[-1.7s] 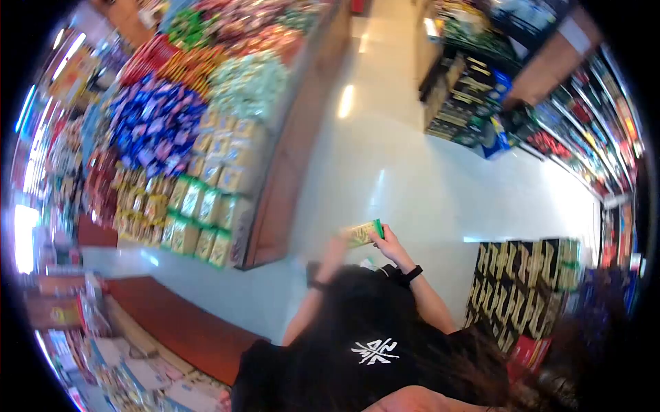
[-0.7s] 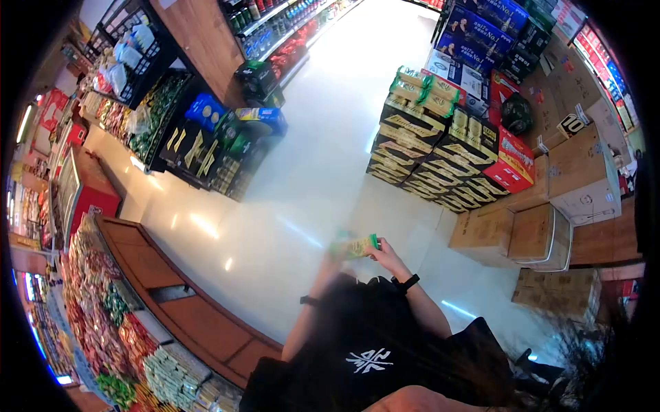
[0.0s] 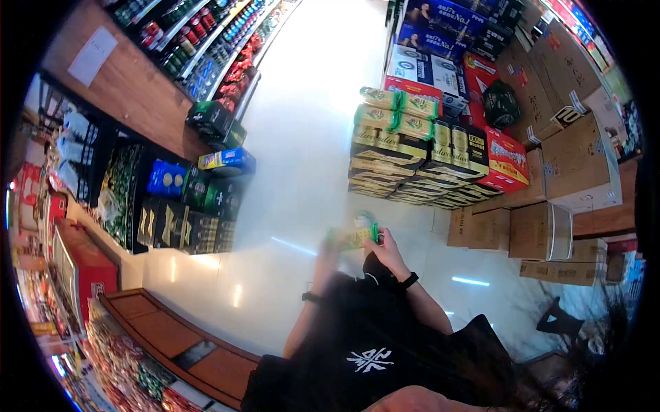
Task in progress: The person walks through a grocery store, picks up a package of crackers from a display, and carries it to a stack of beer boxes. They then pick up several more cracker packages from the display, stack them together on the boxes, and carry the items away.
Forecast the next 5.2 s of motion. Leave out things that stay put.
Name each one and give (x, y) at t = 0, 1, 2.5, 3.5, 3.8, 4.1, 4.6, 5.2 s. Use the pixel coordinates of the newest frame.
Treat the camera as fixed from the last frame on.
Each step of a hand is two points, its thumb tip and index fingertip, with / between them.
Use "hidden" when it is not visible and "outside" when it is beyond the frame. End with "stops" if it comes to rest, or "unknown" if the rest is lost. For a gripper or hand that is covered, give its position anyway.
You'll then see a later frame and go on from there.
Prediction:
green and yellow cracker pack: (354, 238) (375, 123) (379, 112) stops
left hand: (338, 243)/(332, 234) (365, 110)/(358, 109) (283, 290)/(278, 287) (295, 406)/(293, 405) outside outside outside outside
right hand: (367, 240)/(373, 232) (393, 124)/(400, 117) (291, 265)/(288, 264) (279, 392)/(277, 392) (277, 408)/(275, 407) outside/(279, 411) outside outside

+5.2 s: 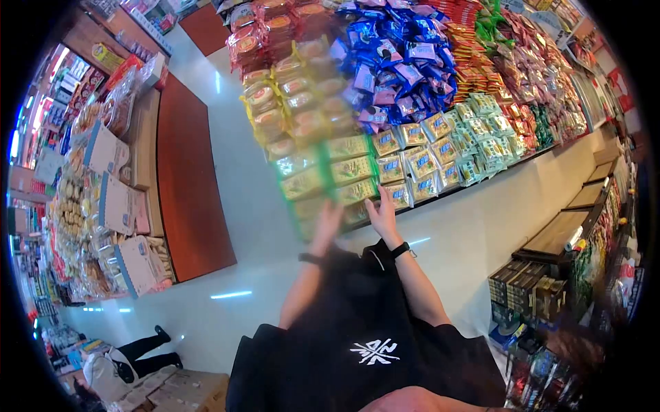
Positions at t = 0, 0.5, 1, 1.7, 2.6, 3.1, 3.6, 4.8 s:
green and yellow cracker pack: (354, 192) (347, 194) (350, 196) (417, 258) (466, 378) (451, 409) outside outside
left hand: (342, 205)/(335, 199) (338, 202)/(336, 201) (342, 205)/(339, 203) (401, 256)/(397, 251) (472, 375)/(473, 368) (457, 406)/(459, 401) outside outside
right hand: (370, 200)/(380, 184) (363, 200)/(369, 191) (360, 205)/(370, 194) (432, 264)/(442, 249) (457, 380)/(457, 379) (442, 411)/(440, 409) outside outside

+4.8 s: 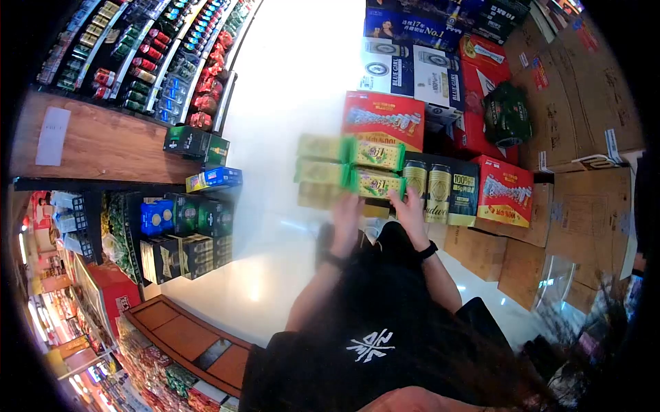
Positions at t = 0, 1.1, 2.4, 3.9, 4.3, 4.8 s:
green and yellow cracker pack: (377, 154) (377, 154) (384, 152) (376, 151) (350, 167) (305, 157)
left hand: (353, 195)/(357, 194) (363, 199)/(350, 188) (360, 192)/(350, 177) (364, 182)/(348, 160) (352, 186)/(345, 167) (303, 169)/(294, 153)
right hand: (391, 193)/(395, 189) (387, 186)/(404, 176) (388, 169)/(400, 155) (383, 163)/(383, 143) (356, 200)/(359, 171) (311, 190)/(306, 164)

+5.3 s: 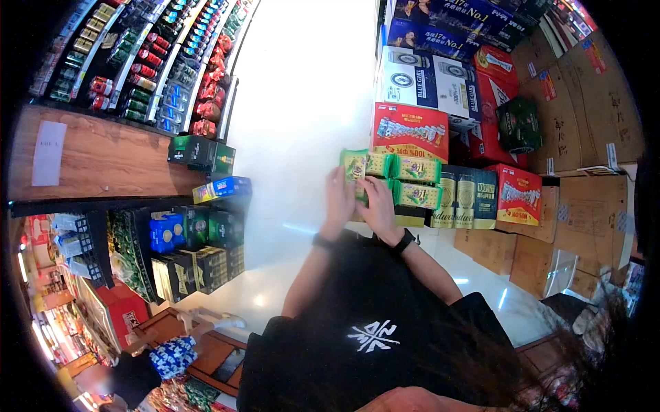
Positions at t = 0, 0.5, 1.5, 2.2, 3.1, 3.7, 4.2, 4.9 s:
left hand: (351, 184)/(342, 166) (348, 183)/(342, 166) (339, 257)/(342, 255) (296, 392)/(295, 389) outside outside outside outside
right hand: (359, 201)/(362, 181) (361, 203)/(364, 184) (367, 272)/(360, 270) (309, 380)/(307, 380) outside outside outside outside

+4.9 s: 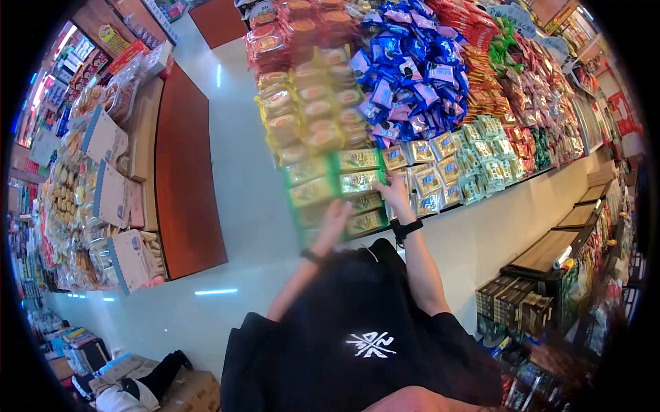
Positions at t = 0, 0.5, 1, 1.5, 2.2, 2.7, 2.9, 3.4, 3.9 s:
green and yellow cracker pack: (360, 182) (365, 203) (388, 245) (438, 330) (423, 408) outside outside outside outside
left hand: (347, 203)/(342, 198) (350, 209)/(345, 202) (379, 235)/(389, 233) (437, 322)/(438, 321) (425, 403)/(424, 401) outside outside outside outside
right hand: (374, 182)/(383, 171) (373, 215)/(381, 197) (388, 264)/(393, 253) (434, 348)/(436, 343) outside outside outside outside outside

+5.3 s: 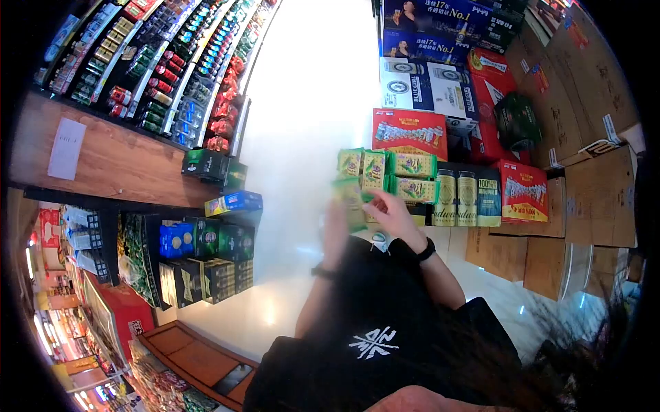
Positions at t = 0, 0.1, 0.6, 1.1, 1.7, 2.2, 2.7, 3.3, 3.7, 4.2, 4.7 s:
green and yellow cracker pack: (349, 204) (363, 205) (399, 177) (398, 175) (398, 174) (397, 174) (397, 174) (397, 174) hidden hidden hidden
left hand: (341, 204)/(346, 201) (353, 205)/(356, 201) (373, 204)/(364, 179) (373, 203)/(367, 184) (373, 200)/(369, 183) (372, 202)/(368, 185) (373, 210)/(367, 197) (336, 327)/(332, 323) (332, 396)/(326, 392) outside outside
right hand: (367, 207)/(368, 195) (366, 217)/(364, 205) (402, 183)/(404, 181) (401, 180)/(407, 172) (405, 180)/(409, 160) (411, 183)/(430, 165) (405, 216)/(412, 199) (340, 320)/(340, 320) (328, 387)/(327, 387) outside outside

